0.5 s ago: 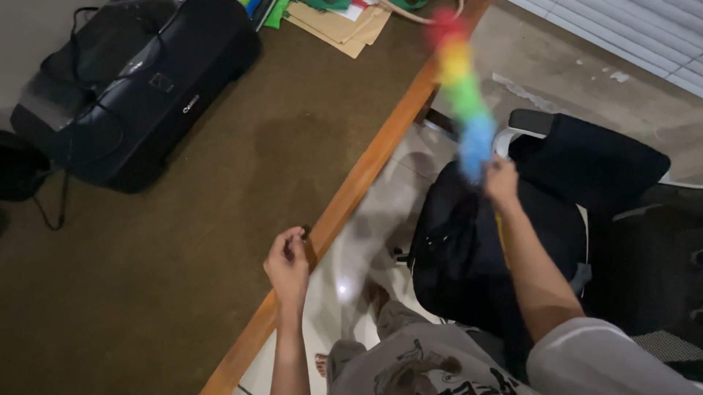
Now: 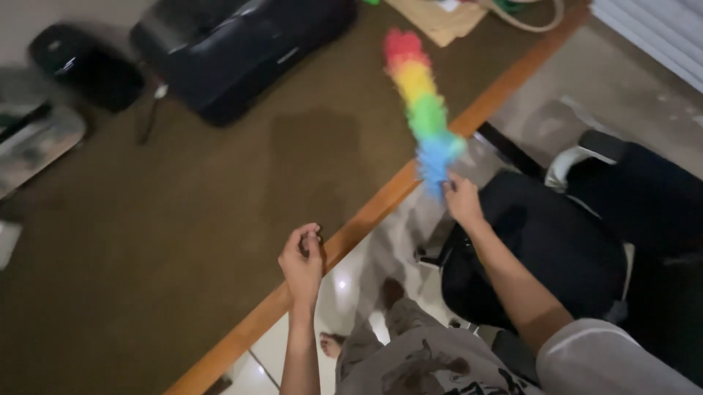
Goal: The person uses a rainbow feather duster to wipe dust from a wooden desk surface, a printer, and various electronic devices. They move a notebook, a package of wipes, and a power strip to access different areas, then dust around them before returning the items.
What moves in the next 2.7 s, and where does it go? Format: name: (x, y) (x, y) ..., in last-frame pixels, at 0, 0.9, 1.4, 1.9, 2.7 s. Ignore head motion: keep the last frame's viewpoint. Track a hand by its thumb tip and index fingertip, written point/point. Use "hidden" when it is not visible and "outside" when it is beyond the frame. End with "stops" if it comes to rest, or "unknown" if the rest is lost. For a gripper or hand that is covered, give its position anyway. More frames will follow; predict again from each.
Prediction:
rainbow feather duster: (428, 123) outside (124, 339) (125, 323) (127, 324)
left hand: (309, 235)/(314, 226) outside (72, 362)/(66, 356) (22, 317)/outside (9, 309)/outside
right hand: (444, 182)/(442, 173) (202, 374)/(200, 367) (175, 299)/(166, 302) (177, 276)/(155, 278) (166, 285)/(156, 280)

